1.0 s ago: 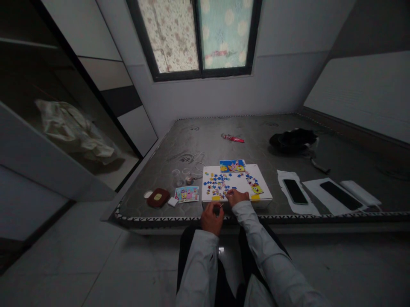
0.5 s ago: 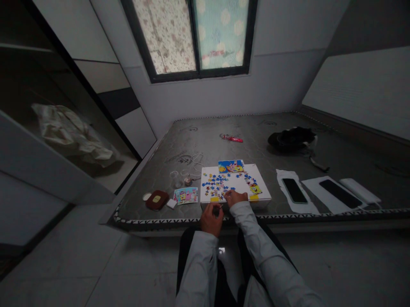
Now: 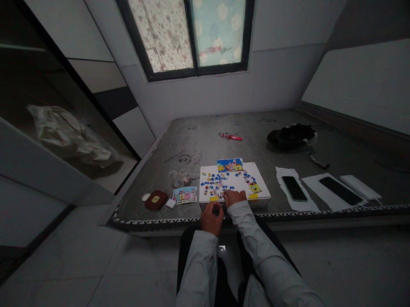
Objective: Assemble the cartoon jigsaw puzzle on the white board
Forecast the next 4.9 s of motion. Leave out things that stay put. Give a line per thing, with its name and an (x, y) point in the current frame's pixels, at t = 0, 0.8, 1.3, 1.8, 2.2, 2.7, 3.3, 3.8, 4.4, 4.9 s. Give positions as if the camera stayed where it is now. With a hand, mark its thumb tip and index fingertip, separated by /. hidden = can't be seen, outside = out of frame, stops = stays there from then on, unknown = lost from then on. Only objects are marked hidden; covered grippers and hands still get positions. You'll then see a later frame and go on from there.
small yellowish jigsaw piece: hidden hidden hidden (223, 195) (223, 195) (223, 194) (226, 191) (237, 187) (237, 187) hidden
right hand: (224, 195)/(225, 195) (224, 195)/(225, 194) (224, 196)/(224, 194) (224, 195)/(225, 193) (224, 195)/(226, 194) (224, 194)/(225, 193) (226, 191)/(228, 191) (238, 186)/(239, 186) (236, 186)/(236, 185) (225, 191)/(225, 188)

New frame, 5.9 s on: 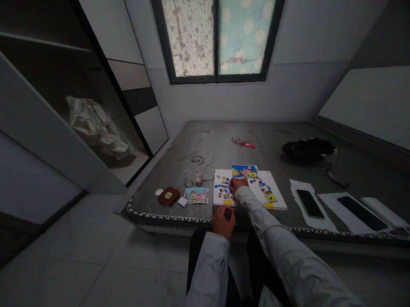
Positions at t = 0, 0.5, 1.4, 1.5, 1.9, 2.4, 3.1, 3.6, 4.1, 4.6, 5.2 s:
small jigsaw piece: hidden hidden hidden hidden hidden hidden hidden (235, 213) (231, 223) stops
small yellowish jigsaw piece: (231, 185) (255, 184) hidden hidden hidden hidden hidden hidden hidden hidden hidden
small yellowish jigsaw piece: hidden hidden hidden (217, 177) (217, 178) (246, 178) hidden hidden hidden hidden hidden
left hand: (231, 214)/(232, 212) (230, 213)/(232, 211) (230, 213)/(231, 211) (229, 212)/(230, 210) (228, 211)/(229, 209) (229, 210)/(230, 209) (231, 211)/(228, 207) (235, 215)/(232, 208) (238, 221)/(236, 214) (237, 221)/(237, 217) (237, 221)/(238, 219)
right hand: (231, 188)/(230, 186) (256, 185)/(256, 184) (221, 178)/(223, 177) (219, 177)/(221, 177) (219, 178)/(218, 178) (247, 180)/(245, 178) (242, 196)/(240, 194) (239, 211)/(238, 209) (249, 188)/(251, 188) (249, 188)/(250, 187) (246, 194)/(245, 192)

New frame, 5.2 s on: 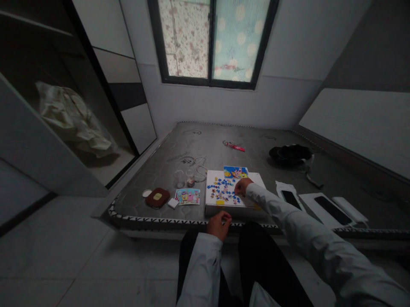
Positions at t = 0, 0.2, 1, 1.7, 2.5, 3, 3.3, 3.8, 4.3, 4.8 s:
small yellowish jigsaw piece: hidden (216, 179) (216, 179) (241, 187) hidden hidden hidden hidden hidden hidden
small yellowish jigsaw piece: hidden hidden hidden hidden hidden hidden (216, 183) (215, 183) (238, 181) (245, 197)
right hand: (237, 194)/(236, 192) (234, 192)/(233, 190) (217, 181)/(217, 178) (243, 187)/(242, 185) (244, 193)/(245, 191) (227, 186)/(227, 185) (217, 183)/(218, 183) (215, 184)/(216, 183) (239, 183)/(238, 181) (247, 199)/(246, 197)

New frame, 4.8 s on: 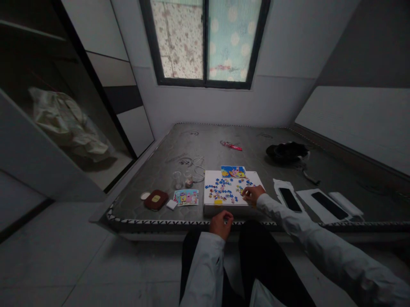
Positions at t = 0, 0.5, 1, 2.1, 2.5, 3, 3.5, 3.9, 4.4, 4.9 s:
left hand: (231, 219)/(233, 218) (230, 219)/(232, 217) (230, 220)/(232, 218) (227, 229)/(229, 228) (227, 233)/(228, 231) stops
right hand: (245, 198)/(244, 196) (243, 195)/(243, 195) (244, 209)/(243, 206) (247, 219)/(243, 216) (248, 219)/(243, 218) (248, 220)/(243, 219) stops

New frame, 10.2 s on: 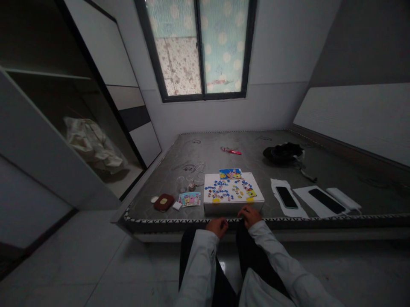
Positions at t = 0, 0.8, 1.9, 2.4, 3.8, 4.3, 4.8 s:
left hand: (226, 227)/(227, 227) (226, 227)/(227, 227) (225, 228)/(227, 227) (226, 227)/(228, 226) (209, 196)/(207, 195) (205, 196)/(203, 196) (208, 195)/(208, 194)
right hand: (248, 219)/(238, 216) (247, 219)/(239, 216) (248, 220)/(238, 217) (245, 218)/(239, 216) (241, 215)/(238, 217) stops

